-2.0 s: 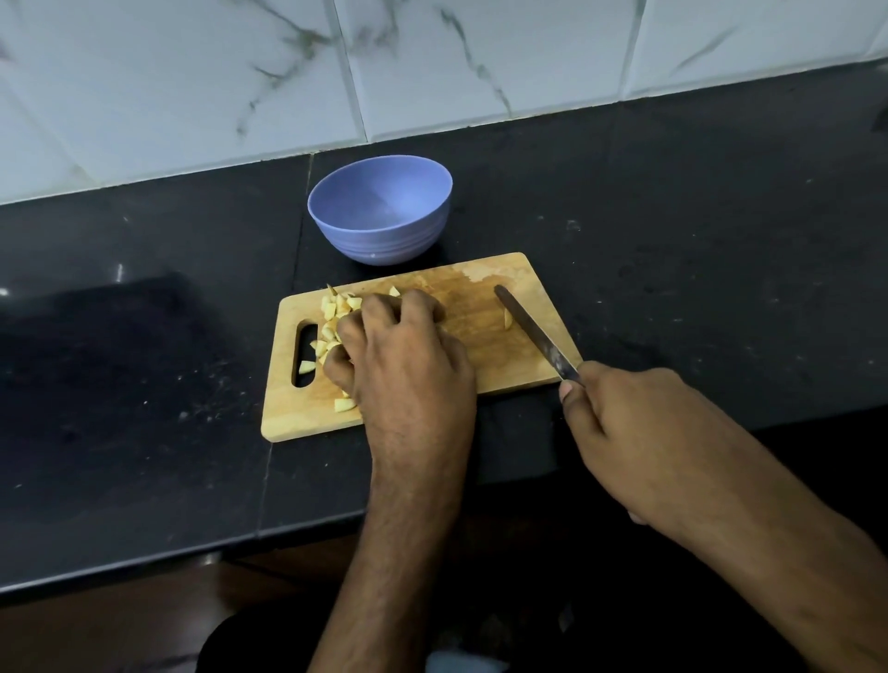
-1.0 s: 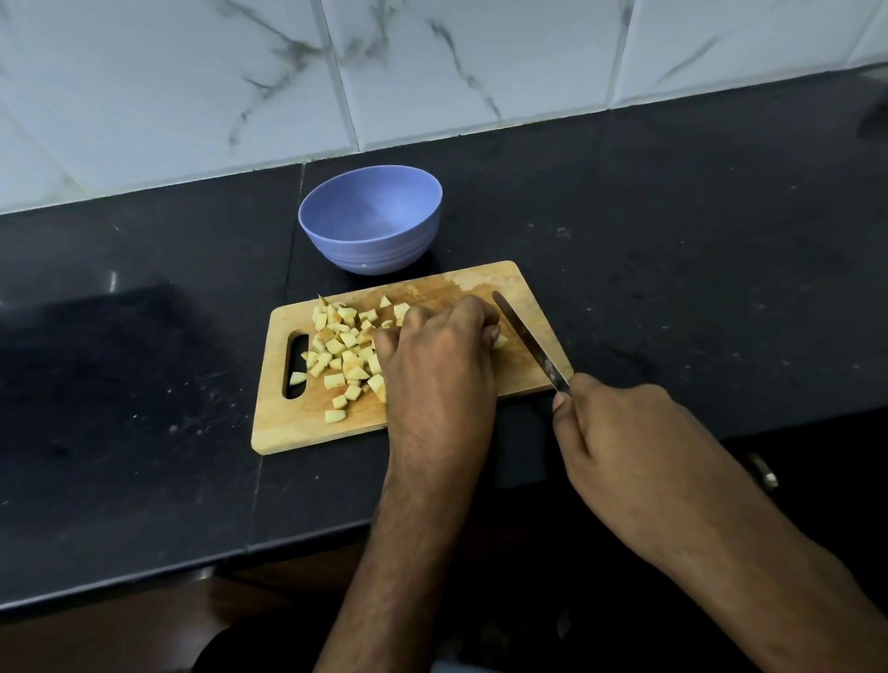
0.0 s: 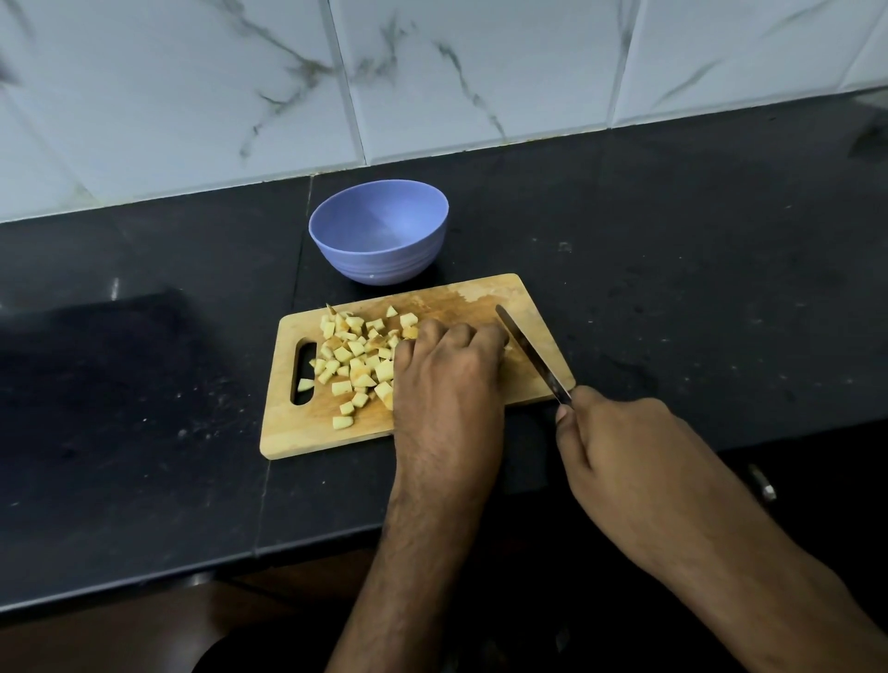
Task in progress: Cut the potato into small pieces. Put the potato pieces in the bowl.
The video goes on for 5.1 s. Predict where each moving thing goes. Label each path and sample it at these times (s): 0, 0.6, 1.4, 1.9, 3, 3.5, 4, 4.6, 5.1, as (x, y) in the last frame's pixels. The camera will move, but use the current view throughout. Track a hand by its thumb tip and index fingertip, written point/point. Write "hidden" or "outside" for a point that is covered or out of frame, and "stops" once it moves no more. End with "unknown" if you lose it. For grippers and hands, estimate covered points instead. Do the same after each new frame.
black-handled kitchen knife: (552, 384) (549, 405) (563, 389) (550, 357) (541, 359) (521, 331) (535, 311) (555, 322) (555, 322)
diced potato pieces: (358, 361) (358, 361) (358, 361) (358, 361) (400, 356) (386, 363) (386, 363) (386, 363) (436, 341)
left hand: (492, 348)/(503, 326) (490, 351)/(500, 341) (494, 352)/(491, 308) (507, 340)/(500, 338) (384, 331)/(388, 315) (367, 336)/(338, 322) (345, 323)/(318, 319) (292, 389)/(283, 364) (259, 394)/(259, 362)
right hand: (549, 394)/(550, 409) (553, 410)/(560, 446) (564, 401)/(574, 436) (546, 369)/(557, 389) (544, 371)/(550, 387) (521, 343)/(533, 351) (542, 319)/(550, 307) (377, 339)/(380, 331) (286, 364)/(296, 361)

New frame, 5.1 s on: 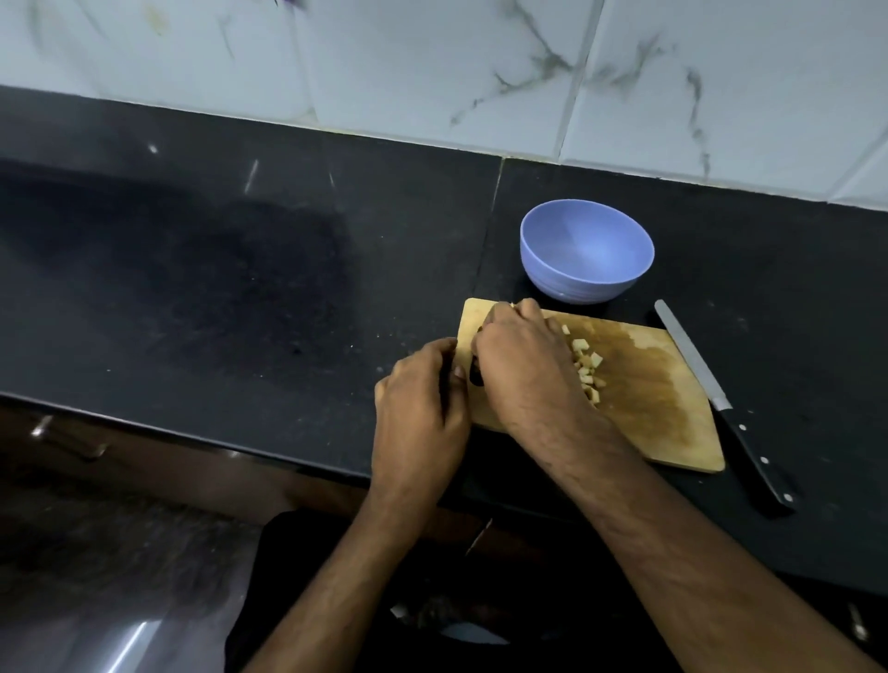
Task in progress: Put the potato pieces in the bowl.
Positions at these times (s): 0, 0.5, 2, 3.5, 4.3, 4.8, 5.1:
diced potato pieces: (583, 365) (525, 369) (554, 379) (558, 400) (552, 381) (593, 376) (589, 374)
left hand: (456, 369)/(460, 342) (491, 371)/(469, 341) (532, 376)/(543, 342) (577, 313)/(595, 315) (570, 420)/(548, 355) (598, 413)/(584, 334) (599, 389)/(579, 343)
right hand: (477, 350)/(479, 347) (552, 344)/(544, 333) (594, 332)/(570, 322) (567, 361)/(575, 361) (591, 339)/(579, 356) (659, 334)/(626, 320) (590, 400)/(599, 331)

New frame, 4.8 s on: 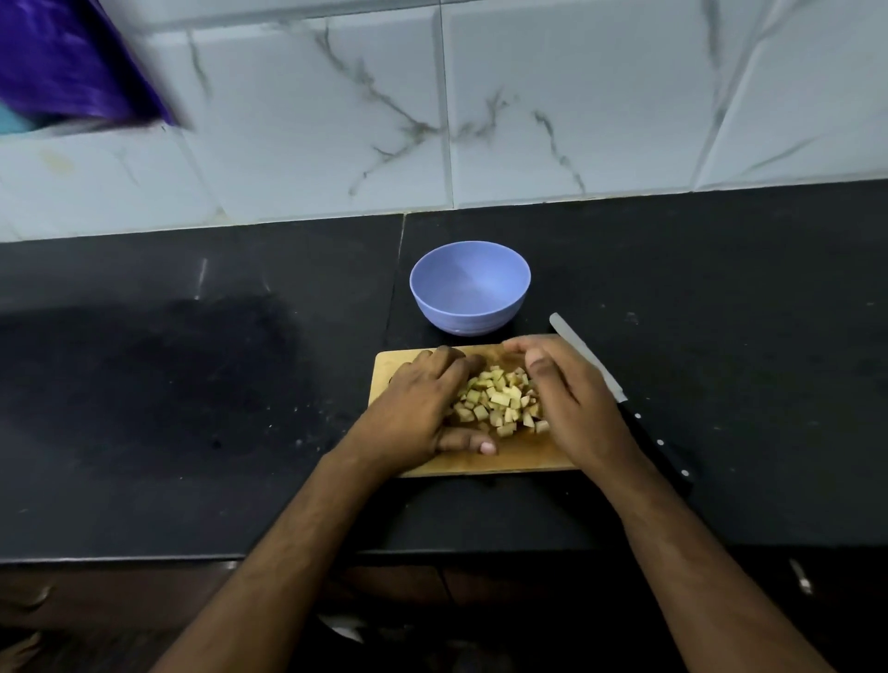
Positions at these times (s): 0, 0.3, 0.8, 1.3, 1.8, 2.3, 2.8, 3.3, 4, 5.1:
blue plastic bowl: (470, 286) (470, 286) (470, 286) (470, 286) (470, 286) (470, 286) (470, 286) (469, 285) (380, 345) (374, 340)
diced potato pieces: (498, 400) (496, 398) (500, 392) (479, 323) (471, 256) (468, 283) (387, 361) stops
left hand: (499, 435)/(484, 362) (502, 411)/(482, 372) (494, 388)/(482, 374) (468, 298)/(472, 313) (447, 220)/(470, 242) (446, 240)/(463, 249) (457, 247)/(466, 253) (416, 244)/(424, 265) (324, 317)/(323, 323) (450, 465)/(452, 411)
right hand: (534, 350)/(505, 344) (487, 425)/(493, 358) (498, 379)/(498, 370) (505, 314)/(496, 318) (484, 230)/(471, 246) (493, 256)/(478, 257) (496, 244)/(475, 232) (497, 249)/(510, 238) (414, 323)/(424, 287) (476, 409)/(475, 396)

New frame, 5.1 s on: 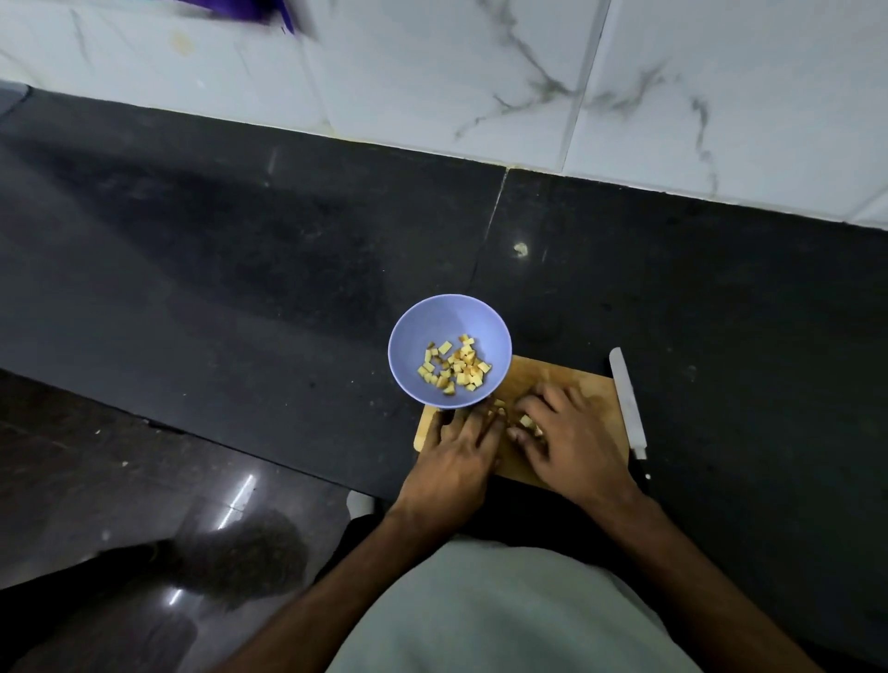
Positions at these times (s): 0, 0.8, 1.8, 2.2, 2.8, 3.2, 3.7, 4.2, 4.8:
diced potato pieces: (455, 366) (455, 366) (455, 366) (455, 366) (548, 408) (513, 362) (460, 364) (451, 364) (451, 364)
left hand: (482, 463)/(497, 419) (491, 454)/(503, 412) (535, 446)/(542, 393) (534, 426)/(553, 409) (540, 412)/(557, 393) (505, 359)/(512, 339) (418, 345)/(431, 323) (506, 370)/(518, 350) (520, 445)/(526, 431)
right hand: (515, 430)/(519, 414) (530, 434)/(525, 415) (555, 449)/(551, 385) (555, 438)/(542, 398) (558, 410)/(550, 386) (543, 364)/(539, 350) (484, 332)/(464, 317) (562, 348)/(544, 337) (552, 393)/(543, 363)

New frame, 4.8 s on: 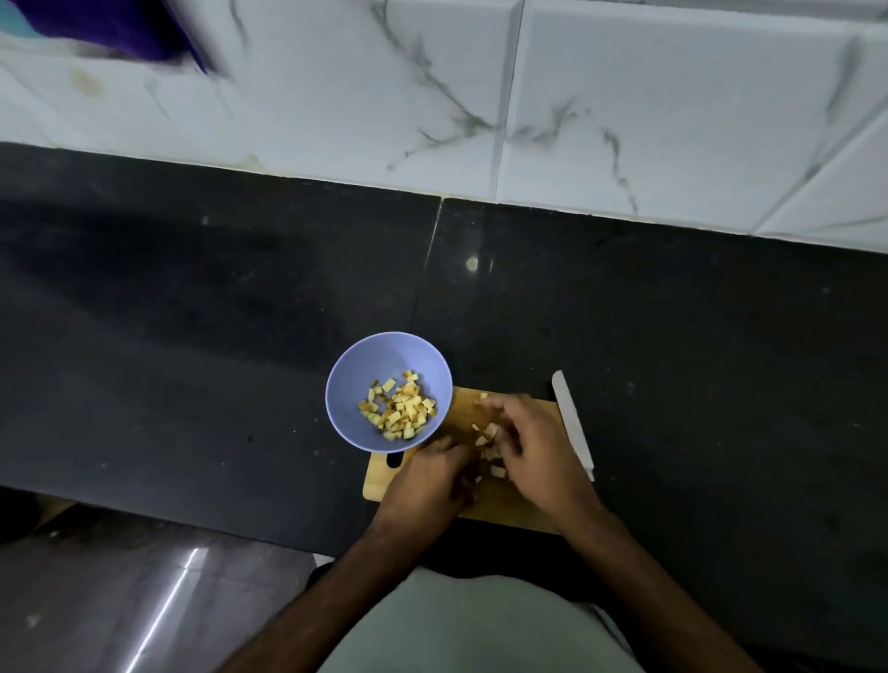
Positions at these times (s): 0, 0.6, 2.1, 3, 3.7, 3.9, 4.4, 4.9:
diced potato pieces: (398, 407) (398, 407) (435, 399) (397, 405) stops
left hand: (470, 482)/(475, 467) (450, 498)/(454, 486) (421, 427)/(422, 418) (431, 410)/(434, 397) (479, 476)/(487, 476) (477, 474)/(488, 471) (485, 471)/(489, 460) (490, 469)/(499, 460)
right hand: (497, 425)/(486, 396) (489, 469)/(478, 437) (442, 399)/(433, 388) (470, 385)/(465, 366) (507, 443)/(498, 444) (513, 479)/(498, 446) (504, 451)/(492, 438) (547, 441)/(543, 430)

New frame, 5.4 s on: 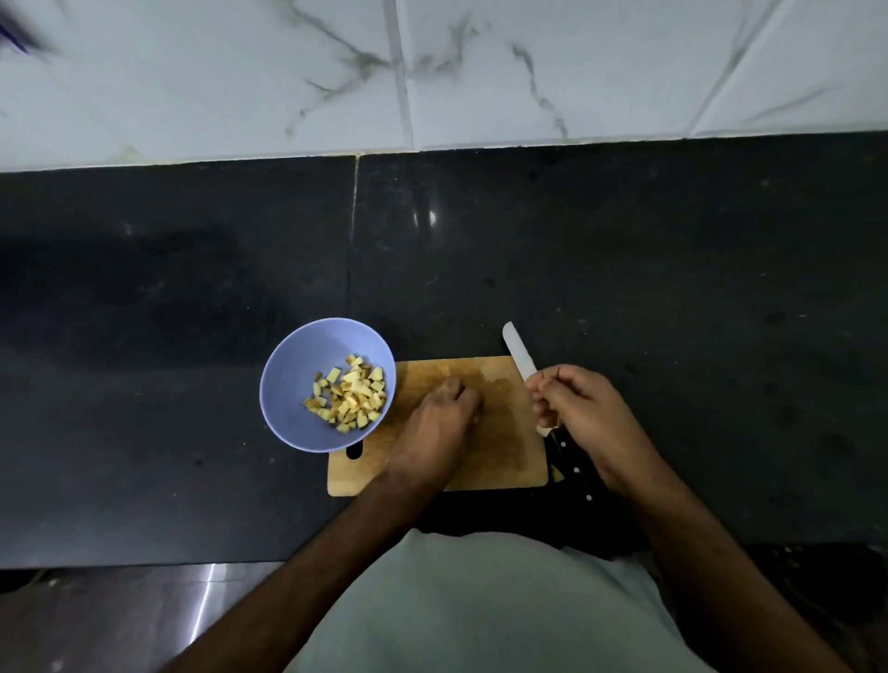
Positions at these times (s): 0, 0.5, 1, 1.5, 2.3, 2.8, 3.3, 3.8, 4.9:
blue plastic bowl: (327, 384) (327, 384) (327, 384) (327, 384) (327, 384) (327, 384) (327, 384) (327, 384) (354, 375)
left hand: (470, 409)/(480, 402) (473, 407)/(482, 395) (474, 411)/(478, 399) (463, 402)/(469, 417) (517, 410)/(520, 435) (471, 389)/(513, 421) (247, 380)/(326, 380) (174, 404)/(277, 356) (281, 372)/(298, 363)
right hand: (544, 385)/(526, 388) (546, 428)/(543, 418) (515, 415)/(517, 408) (542, 364)/(538, 397) (561, 460)/(566, 461) (511, 432)/(498, 438) (366, 388)/(344, 381) (335, 370)/(299, 322) (400, 376)/(404, 339)

